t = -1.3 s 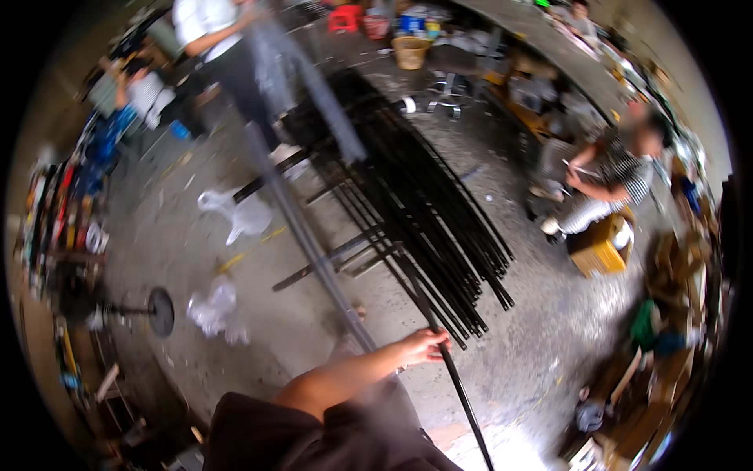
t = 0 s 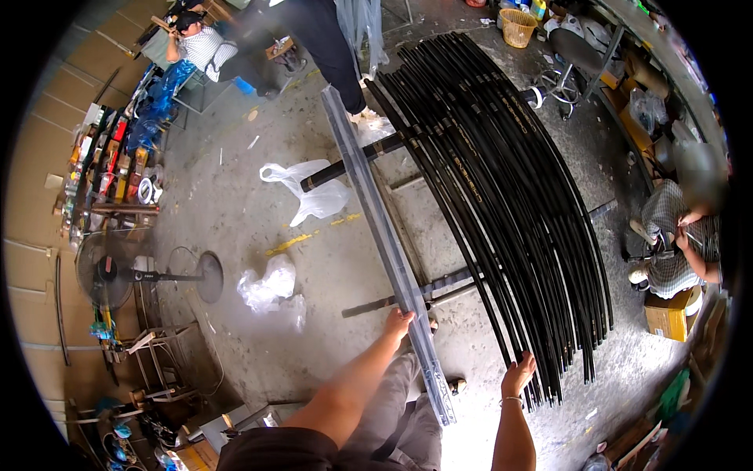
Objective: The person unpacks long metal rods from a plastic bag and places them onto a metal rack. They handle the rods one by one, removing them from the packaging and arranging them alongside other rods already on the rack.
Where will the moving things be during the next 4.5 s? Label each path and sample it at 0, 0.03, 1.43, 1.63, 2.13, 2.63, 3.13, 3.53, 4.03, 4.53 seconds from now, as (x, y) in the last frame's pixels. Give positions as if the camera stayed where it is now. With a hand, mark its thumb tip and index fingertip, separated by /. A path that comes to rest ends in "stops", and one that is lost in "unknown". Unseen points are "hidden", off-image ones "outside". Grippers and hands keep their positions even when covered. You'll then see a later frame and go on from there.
long black metal rod: (387, 245) (393, 245) (430, 271) (430, 295) (457, 305) (502, 278) (537, 334) (530, 345) (497, 331) (494, 215)
left hand: (412, 313)/(408, 313) (414, 313)/(410, 312) (461, 272)/(466, 292) (474, 290)/(482, 309) (490, 269)/(498, 293) (487, 219)/(491, 216) (533, 338)/(551, 336) (538, 420)/(540, 420) (470, 347)/(471, 344) (412, 319)/(395, 313)
right hand: (515, 365)/(524, 354) (515, 366)/(525, 355) (525, 418)/(532, 416) (520, 410)/(536, 402) (553, 446)/(577, 432) (540, 454)/(559, 446) (533, 459)/(549, 454) (525, 466)/(538, 463) (519, 448)/(529, 446) (531, 344)/(540, 343)

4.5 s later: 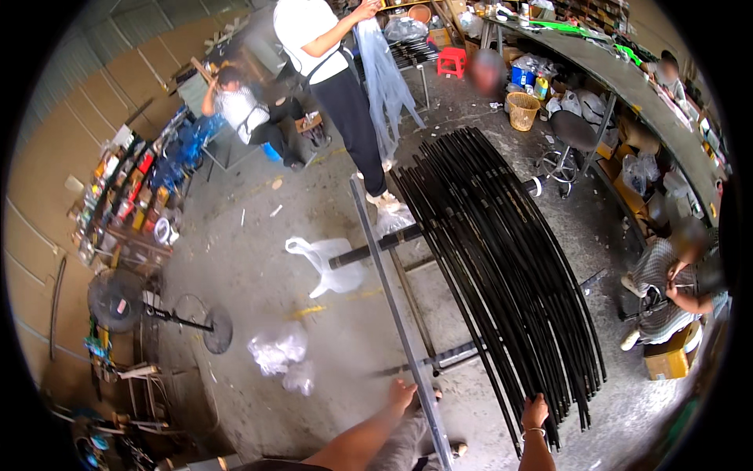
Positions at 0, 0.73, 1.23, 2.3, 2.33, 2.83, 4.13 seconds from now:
long black metal rod: (397, 312) (393, 323) (422, 314) (528, 379) (529, 381) (539, 436) outside
left hand: (417, 386)/(401, 381) (404, 343)/(400, 351) (439, 338)/(445, 355) (503, 288)/(512, 300) (502, 287)/(511, 298) (522, 335)/(529, 340) (491, 185)/(416, 131)
right hand: (526, 401)/(535, 400) (518, 413)/(529, 402) (495, 466)/(503, 463) outside outside outside unknown

